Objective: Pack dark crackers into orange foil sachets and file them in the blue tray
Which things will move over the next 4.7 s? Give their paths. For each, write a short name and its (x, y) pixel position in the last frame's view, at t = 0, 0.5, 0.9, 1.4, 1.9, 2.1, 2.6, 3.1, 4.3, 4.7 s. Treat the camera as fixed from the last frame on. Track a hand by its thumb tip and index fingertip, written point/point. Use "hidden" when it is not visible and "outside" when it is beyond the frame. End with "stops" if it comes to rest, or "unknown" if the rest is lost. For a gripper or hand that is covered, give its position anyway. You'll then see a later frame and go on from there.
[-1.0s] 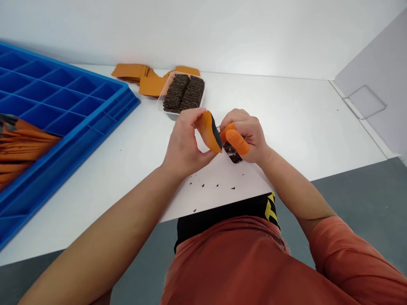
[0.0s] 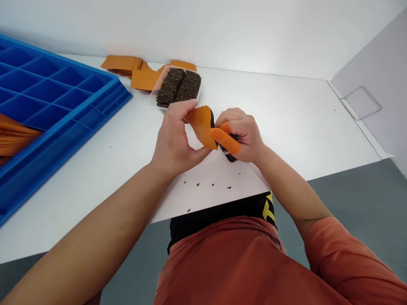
orange foil sachet: (202, 126) (201, 127) (200, 125) (206, 136) (217, 138) (216, 136) (222, 140) (195, 122) (198, 122) (201, 122)
left hand: (218, 149)/(194, 104) (218, 147)/(190, 103) (222, 156)/(188, 102) (228, 154)/(198, 112) (233, 156)/(204, 123) (230, 150)/(211, 119) (230, 150)/(225, 121) (219, 149)/(185, 98) (217, 144)/(193, 104) (218, 147)/(195, 103)
right hand: (210, 133)/(220, 146) (212, 134)/(217, 147) (217, 130)/(218, 146) (213, 139)/(210, 134) (214, 132)/(222, 136) (214, 131)/(212, 128) (211, 134)/(225, 132) (225, 112)/(218, 115) (226, 150)/(219, 139) (232, 108)/(226, 111)

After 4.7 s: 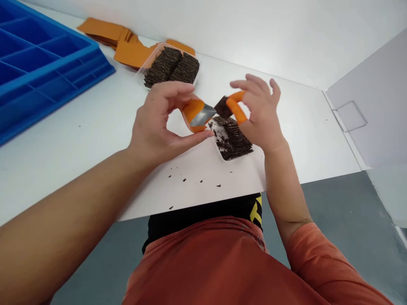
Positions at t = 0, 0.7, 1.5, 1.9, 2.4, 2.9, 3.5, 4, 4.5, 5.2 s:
orange foil sachet: (195, 113) (195, 121) (197, 135) (195, 128) (190, 138) (193, 139) outside outside outside outside
dark cracker: (223, 108) (207, 112) hidden hidden hidden hidden hidden hidden hidden hidden
left hand: (211, 142)/(191, 89) (208, 140)/(202, 100) (210, 156)/(220, 127) (208, 129)/(214, 134) (181, 101)/(200, 116) (193, 129)/(183, 136) outside/(7, 61) outside (13, 120)/outside outside
right hand: (231, 103)/(224, 105) (218, 111)/(205, 111) (212, 133)/(205, 131) (217, 130)/(205, 131) (207, 142)/(209, 139) (211, 129)/(208, 131) (198, 141)/(194, 138) (195, 148)/(192, 145) (196, 146)/(191, 142) (193, 150)/(190, 144)

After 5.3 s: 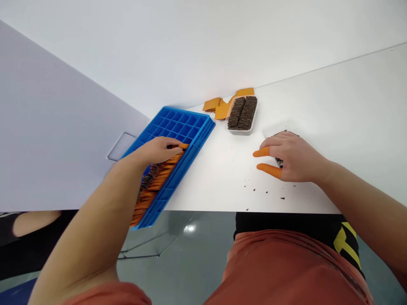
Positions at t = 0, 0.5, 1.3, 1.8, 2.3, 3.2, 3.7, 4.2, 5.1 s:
orange foil sachet: (181, 147) (174, 144) (178, 154) (179, 155) (178, 150) (179, 155) (180, 153) stops
left hand: (185, 148)/(185, 148) (168, 144)/(166, 144) (189, 160)/(179, 160) (188, 161)/(180, 157) (173, 148)/(170, 144) (184, 155)/(180, 157) (181, 150)/(180, 152) (187, 155)/(176, 149) (186, 161)/(176, 158)
right hand: (258, 164)/(255, 159) (257, 163)/(253, 158) (257, 163)/(254, 159) (257, 164)/(253, 158) (257, 163)/(253, 159) (258, 163)/(253, 159) (256, 162)/(252, 158) (256, 156)/(251, 151) (260, 152)/(252, 140)

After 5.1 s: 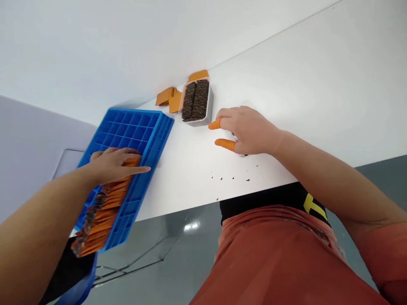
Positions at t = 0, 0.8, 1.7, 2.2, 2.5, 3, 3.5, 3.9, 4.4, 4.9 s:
orange foil sachet: hidden hidden hidden hidden (170, 95) (166, 100) (164, 86) (219, 115) (226, 104) (232, 105)
left hand: (150, 165)/(138, 165) (149, 159)/(141, 143) (179, 117)/(167, 79) unknown
right hand: (217, 140)/(209, 129) (225, 118)/(215, 111) (239, 84)/(232, 85) (232, 91)/(228, 98) (233, 93)/(234, 104) (228, 92)/(225, 100) (224, 98)/(219, 97) (214, 119)/(217, 113) (211, 94)/(224, 100) (211, 110)/(237, 109)

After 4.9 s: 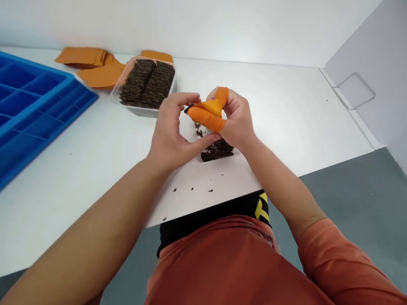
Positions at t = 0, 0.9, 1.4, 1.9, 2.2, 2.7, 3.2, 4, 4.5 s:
orange foil sachet: (207, 108) (193, 104) (197, 121) (187, 115) (191, 110) (211, 115) (218, 126) (218, 118) (203, 116)
left hand: (223, 139)/(200, 106) (220, 128)/(190, 96) (224, 133)/(202, 110) (212, 125)/(184, 93) (216, 130)/(176, 81) (197, 114)/(193, 129) (206, 114)/(188, 139) (204, 120)/(196, 134) (216, 133)/(203, 98)
right hand: (182, 105)/(212, 114) (197, 105)/(207, 112) (174, 135)/(212, 125) (189, 107)/(200, 115) (202, 119)/(196, 109) (194, 122)/(224, 120) (199, 134)/(216, 124) (203, 121)/(235, 120) (208, 117)/(215, 121)

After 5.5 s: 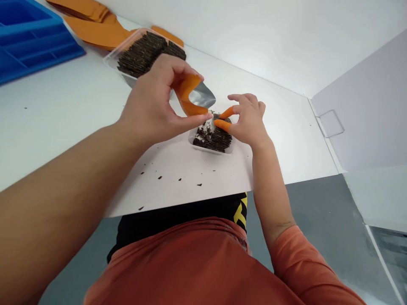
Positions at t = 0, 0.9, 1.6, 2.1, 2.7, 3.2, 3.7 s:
left hand: (209, 130)/(194, 77) (217, 121)/(193, 74) (214, 115)/(197, 77) (217, 119)/(195, 73) (219, 119)/(196, 73) (219, 119)/(192, 67) (210, 114)/(199, 67)
right hand: (216, 123)/(221, 122) (229, 94)/(222, 96) (215, 102)/(202, 93) (212, 102)/(209, 73) (195, 110)/(201, 88) (192, 112)/(202, 82) (207, 105)/(211, 110)

